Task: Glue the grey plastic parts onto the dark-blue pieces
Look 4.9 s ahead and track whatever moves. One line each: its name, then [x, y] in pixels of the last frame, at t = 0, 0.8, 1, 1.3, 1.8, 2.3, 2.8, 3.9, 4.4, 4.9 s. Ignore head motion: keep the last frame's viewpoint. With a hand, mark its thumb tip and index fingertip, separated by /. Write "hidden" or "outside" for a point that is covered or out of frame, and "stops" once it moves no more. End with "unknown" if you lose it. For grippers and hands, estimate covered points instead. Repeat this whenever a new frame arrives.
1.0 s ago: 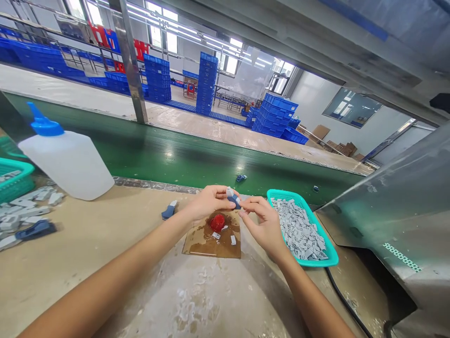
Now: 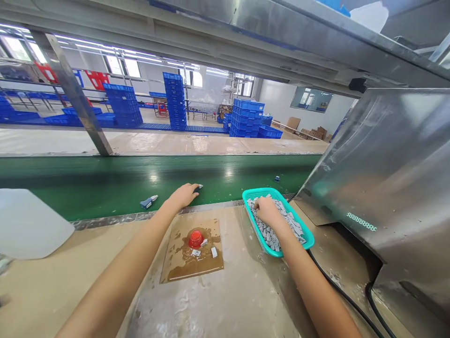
dark-blue piece with grey tip: [198, 188] [186, 225] [175, 225] [164, 227] [141, 210] [145, 215] [164, 226] hidden [107, 210] [107, 210]
dark-blue piece with grey tip: [277, 177] [277, 177] [277, 177] [277, 177] [277, 177] [277, 177] [277, 177] [277, 177] [192, 186] [170, 197]
small grey plastic part: hidden [209, 223] [204, 231] [198, 230] [197, 235] [196, 231] [202, 218] hidden hidden hidden
left hand: [196, 194]/[199, 188] [213, 225]/[206, 228] [208, 230]/[198, 227] [203, 232]/[193, 225] [166, 206]/[163, 199] [180, 212]/[182, 201] [193, 226]/[198, 217] [157, 206]/[166, 190] [199, 192]/[201, 188] [181, 198]/[186, 196]
right hand: [261, 211]/[252, 211] [212, 227]/[199, 224] [209, 229]/[201, 233] [206, 230]/[196, 238] [202, 236]/[196, 242] [203, 232]/[196, 237] [208, 221]/[202, 221] [263, 215]/[251, 211] [257, 207]/[254, 215] [239, 209]/[236, 212]

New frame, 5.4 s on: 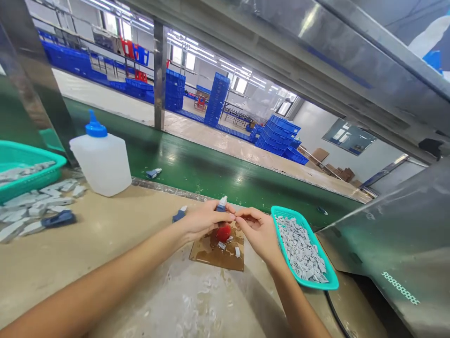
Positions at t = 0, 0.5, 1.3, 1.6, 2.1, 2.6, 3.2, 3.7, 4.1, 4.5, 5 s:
dark-blue piece with grey tip: [221, 205] [218, 208] [211, 203] [217, 208] [229, 218] [242, 218] [229, 185] [239, 182] stops
dark-blue piece with grey tip: [322, 211] [322, 211] [322, 211] [322, 211] [322, 211] [322, 211] [322, 211] [322, 211] [263, 196] [237, 194] [223, 221]
small grey plastic part: [235, 217] [234, 220] [229, 230] [234, 222] [236, 219] hidden hidden hidden hidden hidden hidden
small grey plastic part: hidden hidden hidden hidden hidden hidden hidden hidden hidden [284, 220] [263, 225]
left hand: [239, 219]/[234, 215] [235, 217]/[231, 216] [224, 201]/[222, 201] [227, 216]/[228, 210] [239, 227]/[239, 219] [240, 211]/[236, 207] [209, 181]/[208, 176] [248, 186]/[258, 177] [266, 199]/[265, 195] [237, 197]/[237, 195] [239, 232]/[230, 230]
right hand: [238, 217]/[233, 219] [240, 223]/[234, 226] [235, 233]/[227, 236] [239, 226]/[235, 228] [242, 226]/[235, 223] [243, 224]/[236, 219] [286, 232]/[278, 228] [286, 226]/[277, 223] [284, 225]/[276, 223] [284, 222]/[279, 219] [237, 232]/[228, 236]

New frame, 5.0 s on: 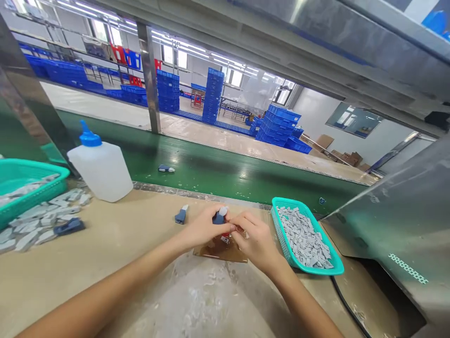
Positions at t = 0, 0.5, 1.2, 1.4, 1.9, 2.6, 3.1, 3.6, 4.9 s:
dark-blue piece with grey tip: [220, 216] [215, 213] [211, 210] [216, 211] [219, 210] [224, 212] [207, 194] [196, 182] [196, 182]
dark-blue piece with grey tip: [322, 200] [322, 200] [322, 200] [322, 200] [322, 200] [322, 200] [322, 200] [253, 187] [218, 203]
small grey plastic part: [262, 217] [228, 227] [230, 224] [229, 224] [234, 215] [230, 213] hidden hidden hidden
left hand: [237, 225]/[228, 224] [228, 228]/[222, 220] [219, 211]/[220, 209] [223, 211]/[222, 208] [225, 215]/[225, 209] [231, 215]/[229, 208] [206, 188]/[211, 177] [257, 189]/[265, 183] [245, 210]/[240, 212]
right hand: [234, 225]/[226, 229] [234, 228]/[225, 233] [237, 226]/[230, 231] [236, 227]/[229, 232] [239, 220]/[233, 222] [235, 220]/[226, 219] [291, 225]/[280, 216] [286, 220]/[280, 220] [246, 214]/[243, 214]

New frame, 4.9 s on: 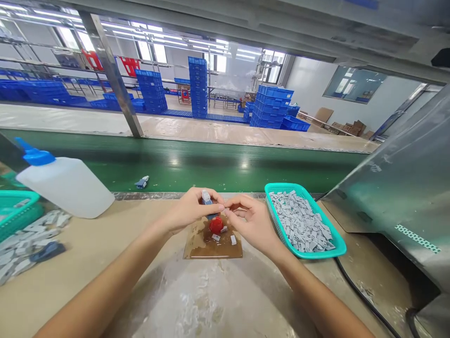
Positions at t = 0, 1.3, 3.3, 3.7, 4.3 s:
dark-blue piece with grey tip: [207, 200] [200, 197] [98, 185] stops
dark-blue piece with grey tip: hidden [331, 178] [331, 178] [319, 176] [298, 163]
small grey plastic part: [225, 208] [219, 219] hidden hidden hidden
left hand: [226, 206]/[223, 209] [212, 201]/[212, 191] [252, 173]/[257, 156] [303, 181]/[300, 177] [270, 167]/[270, 166]
right hand: [228, 210]/[224, 210] [225, 219]/[221, 227] [278, 214]/[271, 206] [280, 207]/[271, 200] [280, 220]/[271, 208]

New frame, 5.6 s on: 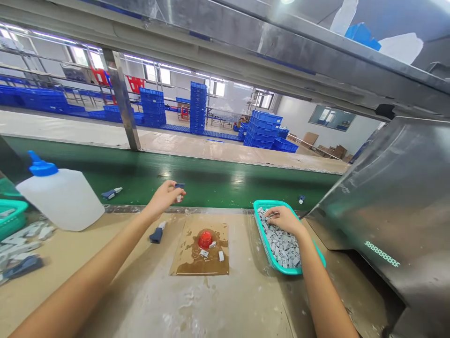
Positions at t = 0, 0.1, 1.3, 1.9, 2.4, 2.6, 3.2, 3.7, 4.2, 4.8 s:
white glue bottle with blue nozzle: [62, 197] [62, 197] [139, 229] [155, 254] [154, 253] [156, 252] [157, 247] [106, 204] [93, 203] [93, 203]
dark-blue piece with grey tip: [179, 189] [173, 195] [111, 218] [142, 234] [143, 230] [146, 228] [111, 222] [81, 217] [55, 243] [171, 208]
small grey plastic part: [267, 217] [266, 215] [266, 209] [265, 210] [264, 211] [263, 211] [263, 212] [223, 224] [210, 233] [213, 223]
left hand: [183, 193]/[181, 189] [178, 195]/[175, 189] [132, 249]/[129, 224] [142, 271]/[143, 248] [140, 266]/[140, 247] [141, 265]/[141, 247] [144, 262]/[148, 242] [116, 213]/[98, 217] [88, 239]/[67, 220] [168, 206]/[171, 208]
right hand: [269, 221]/[265, 219] [269, 220]/[266, 217] [265, 211]/[262, 209] [266, 210]/[261, 209] [266, 212]/[260, 209] [265, 212]/[260, 211] [266, 214]/[259, 211] [228, 224]/[221, 225] [215, 234]/[210, 239] [219, 227]/[213, 235]

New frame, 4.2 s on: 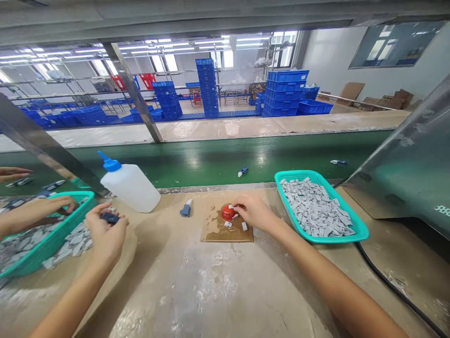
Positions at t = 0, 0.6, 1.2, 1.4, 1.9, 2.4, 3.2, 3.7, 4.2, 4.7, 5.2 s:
dark-blue piece with grey tip: [110, 218] [190, 185] [190, 190] [192, 195] [218, 199] [216, 198] [205, 160] [191, 171] stops
dark-blue piece with grey tip: [243, 172] [243, 172] [243, 172] [243, 172] [243, 172] [243, 172] [243, 172] [226, 185] [210, 199] [213, 203] [204, 200]
small grey plastic part: [231, 207] [232, 197] [230, 203] [231, 203] [227, 194] [220, 195] hidden hidden hidden hidden hidden
small grey plastic part: hidden hidden hidden hidden hidden hidden hidden hidden [240, 198] [222, 209] [228, 205]
left hand: [132, 214]/[115, 202] [186, 184]/[188, 185] [193, 178]/[189, 184] [198, 180]/[199, 190] [221, 205]/[224, 196] [220, 200]/[223, 192] [207, 170]/[207, 163] [174, 172]/[175, 171] [223, 199]/[216, 200] [224, 203]/[217, 209] [205, 204]/[207, 195]
right hand: [236, 207]/[232, 212] [238, 201]/[233, 208] [236, 205]/[232, 212] [237, 203]/[232, 208] [233, 200]/[228, 198] [227, 206]/[217, 197] [299, 194]/[288, 191] [295, 187]/[286, 189] [242, 197]/[231, 197] [228, 209]/[223, 213] [234, 207]/[231, 211]

